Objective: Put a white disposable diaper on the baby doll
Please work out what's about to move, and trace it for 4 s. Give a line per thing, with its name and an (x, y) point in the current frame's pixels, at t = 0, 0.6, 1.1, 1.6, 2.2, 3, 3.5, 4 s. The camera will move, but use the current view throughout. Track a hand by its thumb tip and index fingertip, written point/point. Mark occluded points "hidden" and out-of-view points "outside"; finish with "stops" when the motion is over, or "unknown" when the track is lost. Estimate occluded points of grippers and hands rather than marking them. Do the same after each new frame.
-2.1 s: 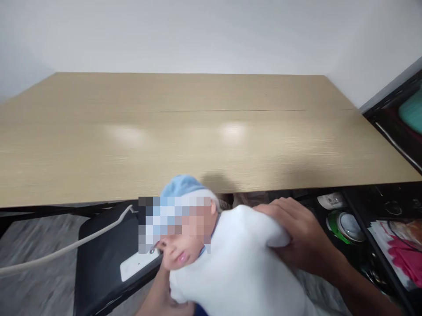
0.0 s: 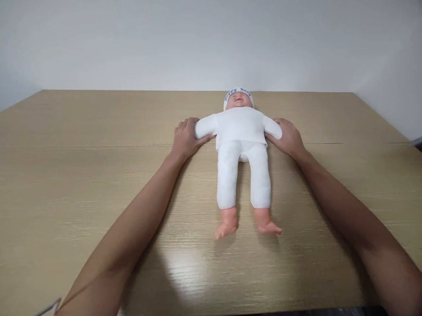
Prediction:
left hand: (212, 136)/(199, 123) (201, 140)/(194, 127) (204, 263)/(201, 270) outside outside outside outside outside
right hand: (264, 134)/(270, 125) (271, 138)/(276, 123) (296, 288)/(292, 297) outside outside outside outside unknown

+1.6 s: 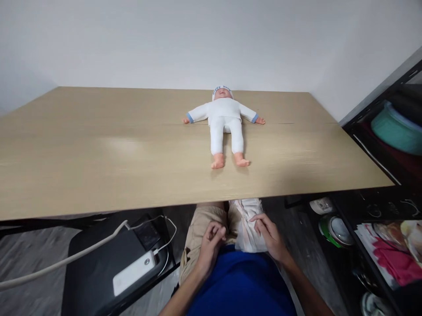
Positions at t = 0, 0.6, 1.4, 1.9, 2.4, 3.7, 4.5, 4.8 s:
white disposable diaper: (248, 226) (248, 226) (248, 226) (248, 226) (248, 226) (253, 230) (237, 223) (237, 223)
left hand: (226, 229)/(221, 233) (229, 219)/(228, 219) (228, 240)/(233, 244) (231, 240)/(234, 246) (232, 242)/(230, 250) (254, 222)/(244, 224) (231, 222)/(225, 220) (230, 222)/(223, 225)
right hand: (254, 223)/(247, 229) (230, 217)/(227, 215) (233, 245)/(229, 243) (236, 239)/(233, 240) (240, 240)/(235, 241) (255, 215)/(257, 214) (243, 214)/(245, 211) (249, 209)/(252, 205)

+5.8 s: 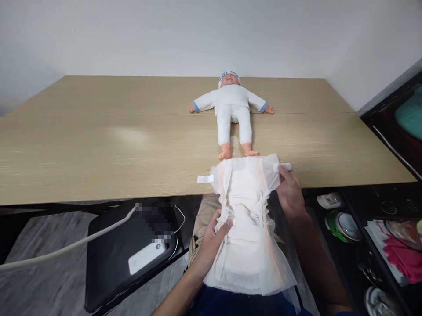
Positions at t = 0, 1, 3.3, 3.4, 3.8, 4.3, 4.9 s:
baby doll in white outfit: (232, 104) (232, 104) (228, 81) (227, 80) (223, 90) (227, 102) (227, 102)
white disposable diaper: (246, 221) (239, 210) hidden hidden (224, 125) stops
left hand: (232, 216)/(230, 212) (215, 206)/(203, 203) (233, 76)/(240, 77) (234, 82)/(238, 79) (240, 111)/(244, 103) (212, 142)/(217, 137) (210, 146)/(221, 143)
right hand: (277, 164)/(273, 163) (224, 192)/(222, 172) unknown

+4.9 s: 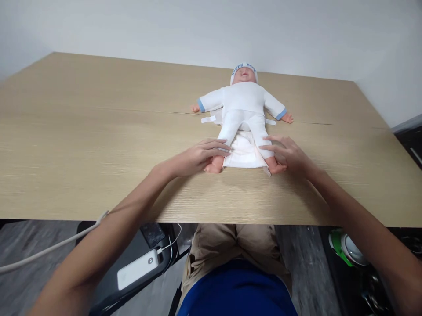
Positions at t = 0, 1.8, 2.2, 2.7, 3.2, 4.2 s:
baby doll in white outfit: (244, 109) (241, 120) stops
white disposable diaper: (244, 147) (241, 126) (244, 136) (242, 136) (241, 136) (241, 129)
left hand: (219, 162)/(232, 159) (228, 103)/(219, 117) (266, 114)/(263, 111) (263, 132)/(263, 122) (260, 132)/(265, 109) (208, 127)/(206, 123)
right hand: (275, 153)/(261, 150) (263, 118)/(266, 125) (270, 135)/(275, 136) (271, 133)/(277, 141) (250, 113)/(256, 124) (260, 127)/(252, 109)

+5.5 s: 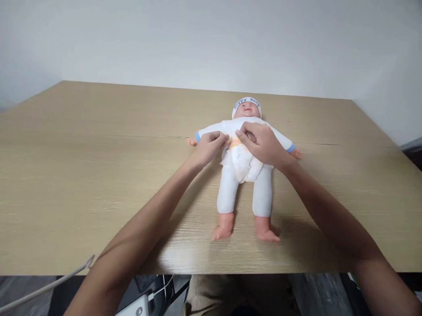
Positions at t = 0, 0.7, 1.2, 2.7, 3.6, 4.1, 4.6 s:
white disposable diaper: (244, 160) (244, 162) (247, 161) (248, 162) (248, 167) stops
left hand: (227, 138)/(219, 148) (234, 140)/(230, 138) (237, 164)/(238, 171) (242, 182)/(233, 185) (240, 181)/(225, 173) (248, 178)/(242, 176) (248, 170)/(237, 171)
right hand: (236, 132)/(246, 143) (238, 142)/(250, 145) (256, 166)/(262, 168) (253, 187)/(251, 182) (256, 182)/(267, 177) (254, 183)/(258, 183) (253, 181)/(256, 181)

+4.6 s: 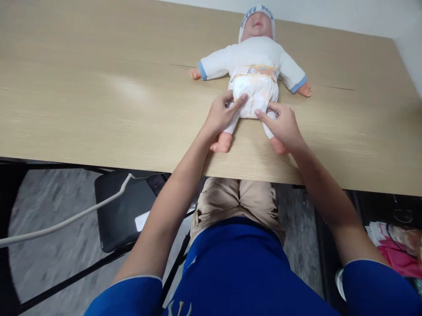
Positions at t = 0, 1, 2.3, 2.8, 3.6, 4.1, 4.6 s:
baby doll in white outfit: (255, 71) (255, 71) (255, 71) (255, 71) (255, 71) (255, 71) (263, 82)
white disposable diaper: (255, 93) (253, 93) (255, 93) (254, 94) (255, 92) (254, 92) (267, 107)
left hand: (251, 96)/(239, 103) (252, 99)/(244, 105) (234, 82)/(229, 82) unknown
right hand: (254, 110)/(257, 115) (256, 109)/(256, 106) (260, 112)/(265, 111) (259, 111)/(270, 113) (262, 117)/(269, 110) (287, 87)/(300, 62) (281, 81)/(285, 74)

